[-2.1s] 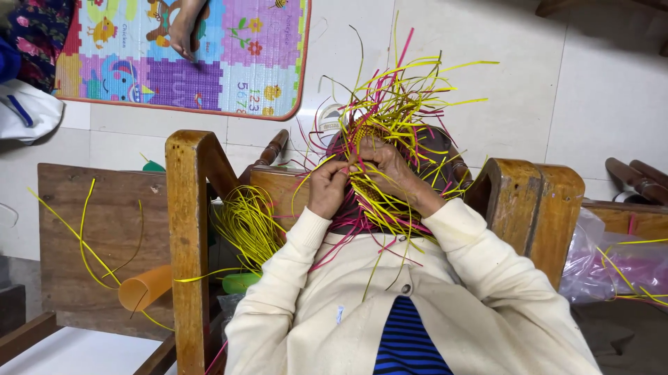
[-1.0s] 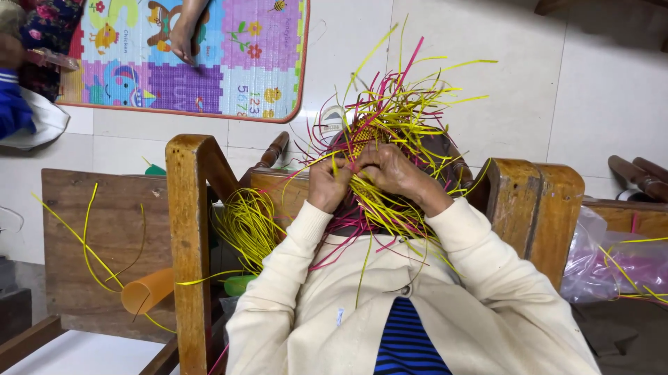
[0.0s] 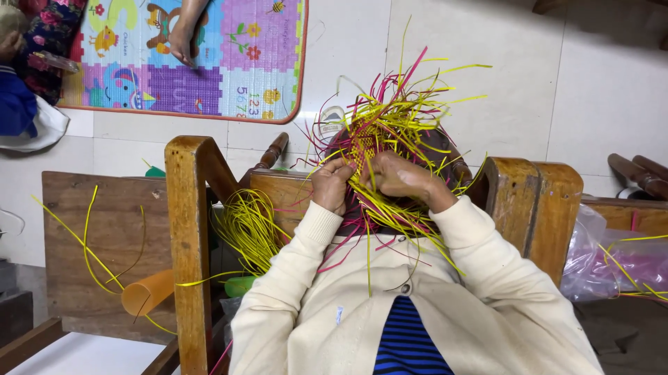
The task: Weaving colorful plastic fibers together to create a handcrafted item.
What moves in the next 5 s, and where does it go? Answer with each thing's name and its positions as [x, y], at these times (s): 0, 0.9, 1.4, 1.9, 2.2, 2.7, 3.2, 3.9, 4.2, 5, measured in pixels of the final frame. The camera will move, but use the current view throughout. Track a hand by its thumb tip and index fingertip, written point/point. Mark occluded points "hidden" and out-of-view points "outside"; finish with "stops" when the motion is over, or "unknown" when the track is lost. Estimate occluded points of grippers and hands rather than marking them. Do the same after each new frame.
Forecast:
left hand: [355, 165]/[352, 158] [355, 173]/[357, 159] [361, 166]/[363, 149] [350, 167]/[352, 133] [348, 168]/[352, 147] [355, 169]/[343, 164] [333, 172]/[335, 175] [338, 166]/[345, 164] [342, 170]/[348, 173] [353, 172]/[355, 170]
right hand: [367, 184]/[364, 190] [365, 160]/[359, 157] [357, 171]/[355, 162] [360, 163]/[354, 154] [355, 161]/[357, 157] [323, 235]/[331, 237] [356, 170]/[354, 164] [349, 164]/[342, 158] [365, 155]/[353, 156] [358, 161]/[354, 162]

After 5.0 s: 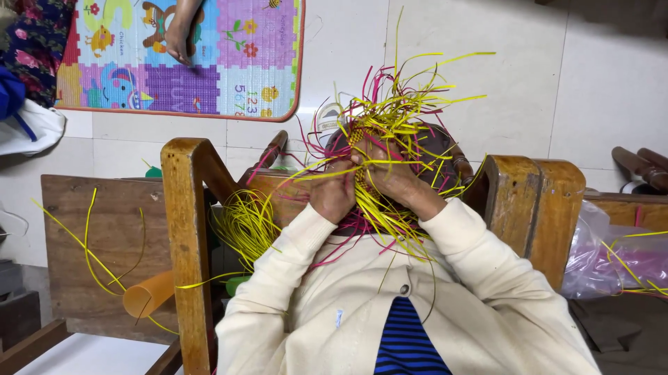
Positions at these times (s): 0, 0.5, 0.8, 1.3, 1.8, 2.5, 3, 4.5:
left hand: [351, 171]/[353, 169] [345, 168]/[349, 161] [346, 167]/[352, 163] [351, 174]/[353, 167] [345, 164]/[344, 159] [345, 155]/[343, 164] [338, 165]/[348, 162] [346, 166]/[351, 160]
right hand: [356, 159]/[352, 161] [354, 162]/[348, 162] [354, 160]/[349, 162] [352, 164]/[350, 160] [355, 167]/[348, 156] [324, 223]/[323, 223] [357, 162]/[361, 152] [354, 160]/[351, 155]

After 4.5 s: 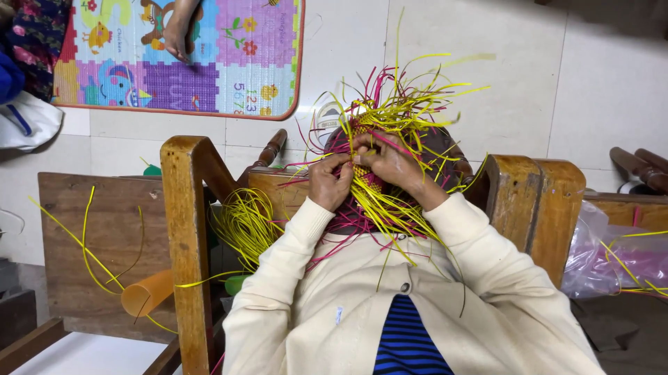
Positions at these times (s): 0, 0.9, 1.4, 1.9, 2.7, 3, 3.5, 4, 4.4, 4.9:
yellow and pink woven plastic piece: [368, 151] [366, 157] [358, 173] [355, 177] [361, 173] [362, 174] [360, 172] [356, 169] stops
left hand: [348, 164]/[353, 158] [342, 174]/[344, 171] [334, 187]/[336, 184] [341, 186]/[335, 180] [339, 178]/[343, 179] [339, 179]/[344, 174] [340, 174]/[344, 175] [346, 183]/[341, 177] stops
right hand: [356, 158]/[353, 153] [352, 173]/[347, 167] [375, 179]/[387, 182] [361, 183]/[356, 166] [333, 227]/[327, 223] [339, 196]/[340, 190] [353, 190]/[350, 197] [348, 181]/[349, 184] [349, 173]/[347, 177] [345, 176]/[343, 177]

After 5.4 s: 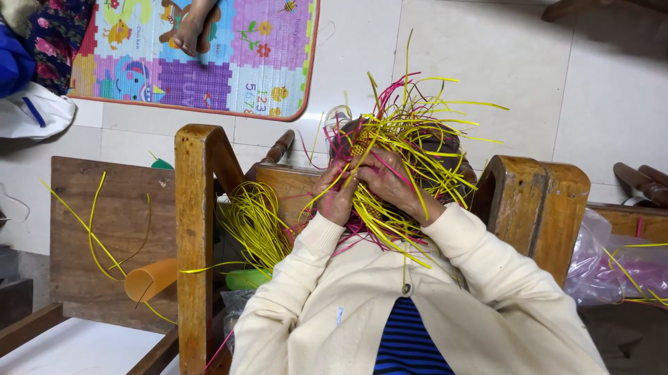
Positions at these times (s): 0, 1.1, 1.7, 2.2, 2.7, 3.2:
left hand: [356, 176]/[350, 163] [354, 167]/[349, 174] [352, 169]/[353, 166] [356, 170]/[355, 165] [352, 162]/[353, 161] [349, 161]/[354, 162]
right hand: [356, 167]/[347, 164] [317, 241]/[324, 242] [362, 168]/[353, 164] [364, 170]/[351, 167] [364, 165]/[353, 159] [362, 160]/[351, 154]

